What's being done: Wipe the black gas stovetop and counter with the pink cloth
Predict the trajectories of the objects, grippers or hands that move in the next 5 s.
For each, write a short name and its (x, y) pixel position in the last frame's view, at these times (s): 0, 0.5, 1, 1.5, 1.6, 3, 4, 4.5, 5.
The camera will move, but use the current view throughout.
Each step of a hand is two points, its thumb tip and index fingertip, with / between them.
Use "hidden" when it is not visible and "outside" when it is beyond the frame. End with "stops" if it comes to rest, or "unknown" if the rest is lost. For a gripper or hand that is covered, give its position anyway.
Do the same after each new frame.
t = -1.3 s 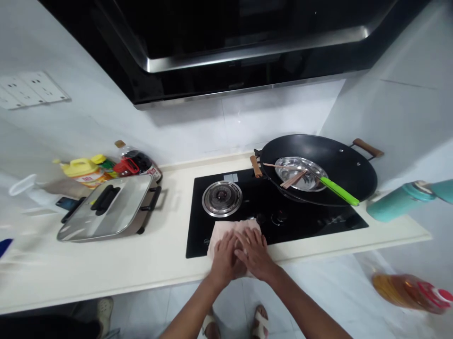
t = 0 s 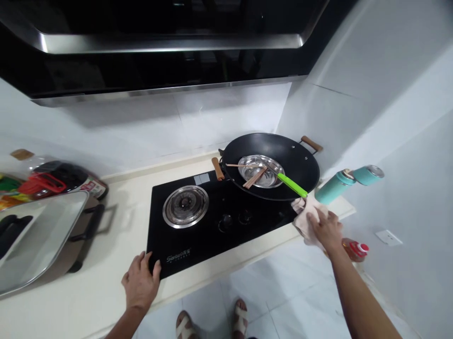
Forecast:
pink cloth: (309, 218) (211, 261) (258, 245) (251, 207) (247, 207) (264, 264) (235, 230) (267, 264) (265, 213)
right hand: (309, 215)/(314, 212) (208, 277)/(213, 264) (259, 245)/(259, 240) (248, 206)/(252, 203) (243, 204)/(248, 201) (257, 248)/(259, 241) (235, 239)/(238, 221) (274, 260)/(269, 243) (260, 226)/(259, 217)

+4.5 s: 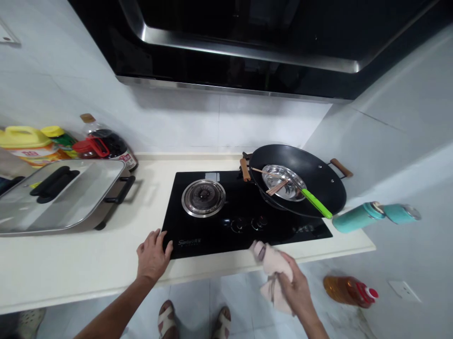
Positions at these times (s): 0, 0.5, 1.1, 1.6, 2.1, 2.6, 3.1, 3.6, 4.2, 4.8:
pink cloth: (275, 273) (279, 223) (269, 241) (311, 241) (266, 246) (297, 261) (241, 279) (160, 306) (218, 250) (144, 263)
left hand: (169, 241)/(166, 232) (169, 240)/(166, 231) (169, 236)/(166, 229) (170, 235)/(166, 230) (170, 236)/(166, 229) (171, 239)/(167, 230) (171, 242)/(168, 232) (159, 255)/(163, 242) (129, 266)/(134, 250) (115, 262)/(121, 245)
right hand: (282, 271)/(279, 252) (272, 234)/(272, 225) (266, 255)/(265, 243) (303, 243)/(307, 237) (263, 261)/(265, 251) (299, 255)/(314, 266) unknown

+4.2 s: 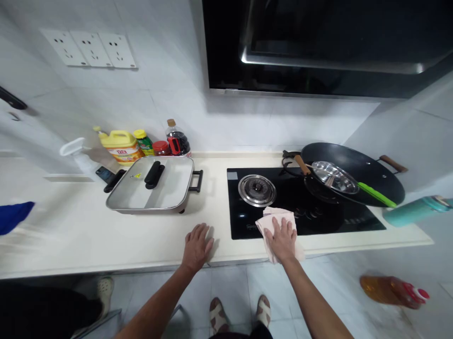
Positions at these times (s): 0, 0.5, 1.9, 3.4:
pink cloth: (278, 232) (221, 238) (223, 241) (223, 184)
left hand: (209, 239)/(209, 227) (200, 235)/(200, 223) (191, 233)/(193, 226) (231, 187)/(225, 180)
right hand: (267, 229)/(275, 219) (208, 253)/(207, 239) (235, 224)/(230, 219) (273, 228)/(273, 216)

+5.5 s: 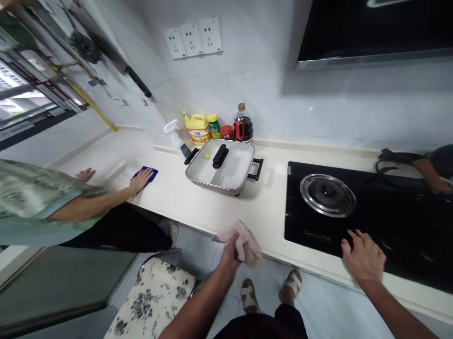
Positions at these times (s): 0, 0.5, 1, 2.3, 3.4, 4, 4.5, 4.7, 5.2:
pink cloth: (241, 242) (235, 237) (306, 269) (235, 250) (254, 189) (217, 212) (204, 210) (248, 223) (286, 240)
left hand: (238, 233)/(242, 235) (232, 230)/(237, 234) (299, 253)/(302, 258) (240, 246)/(235, 236) (275, 205)/(271, 194) (225, 216)/(223, 207) (215, 218)/(209, 210) (254, 237)/(252, 226) (302, 264)/(299, 243)

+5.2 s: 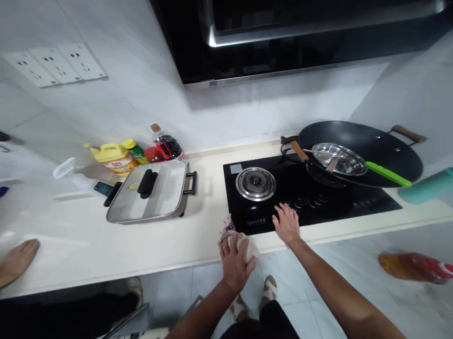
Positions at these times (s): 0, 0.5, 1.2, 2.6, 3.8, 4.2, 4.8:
pink cloth: (236, 242) (229, 248) (262, 246) (235, 217) (275, 173) (262, 165) (233, 170)
left hand: (253, 258)/(246, 240) (206, 254)/(208, 244) (200, 236)/(202, 231) (198, 236)/(199, 231) unknown
right hand: (275, 215)/(274, 207) (226, 278)/(223, 252) (270, 237)/(265, 234) (228, 223)/(225, 212) (268, 169)/(274, 163) (254, 162)/(255, 157) (225, 172)/(225, 165)

